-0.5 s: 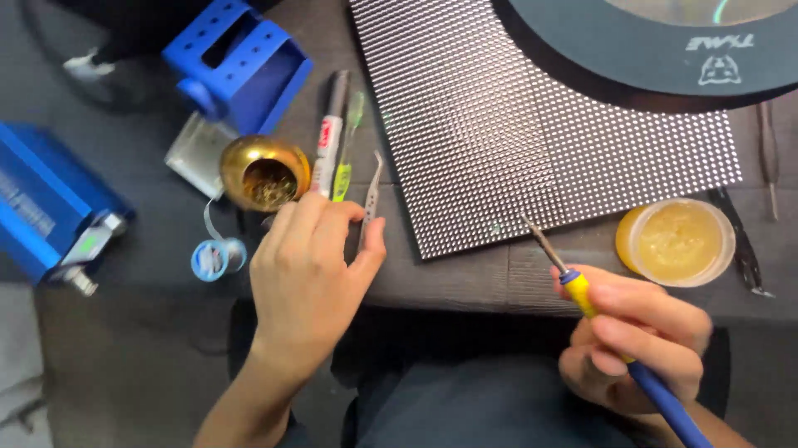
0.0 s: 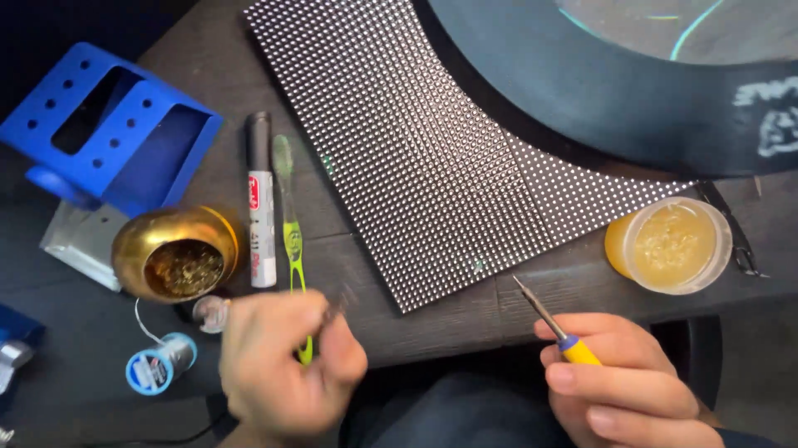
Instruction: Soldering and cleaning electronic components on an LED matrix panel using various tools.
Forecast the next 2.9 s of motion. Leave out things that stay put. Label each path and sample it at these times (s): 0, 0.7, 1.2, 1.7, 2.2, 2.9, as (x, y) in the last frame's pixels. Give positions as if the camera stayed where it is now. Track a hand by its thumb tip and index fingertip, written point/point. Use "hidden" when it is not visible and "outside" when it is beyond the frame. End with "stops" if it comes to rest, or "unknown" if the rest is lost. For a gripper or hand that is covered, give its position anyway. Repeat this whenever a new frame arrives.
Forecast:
soldering iron with yellow and blue handle: (577, 353) (530, 346) (523, 346) (521, 336) stops
curved metal tweezers: (332, 317) (414, 315) (424, 278) stops
left hand: (330, 318)/(318, 317) (400, 354)/(422, 337) (427, 313)/(428, 286) stops
right hand: (555, 385)/(591, 380) (522, 378)/(506, 372) (510, 375)/(502, 368) (508, 365)/(495, 364) stops

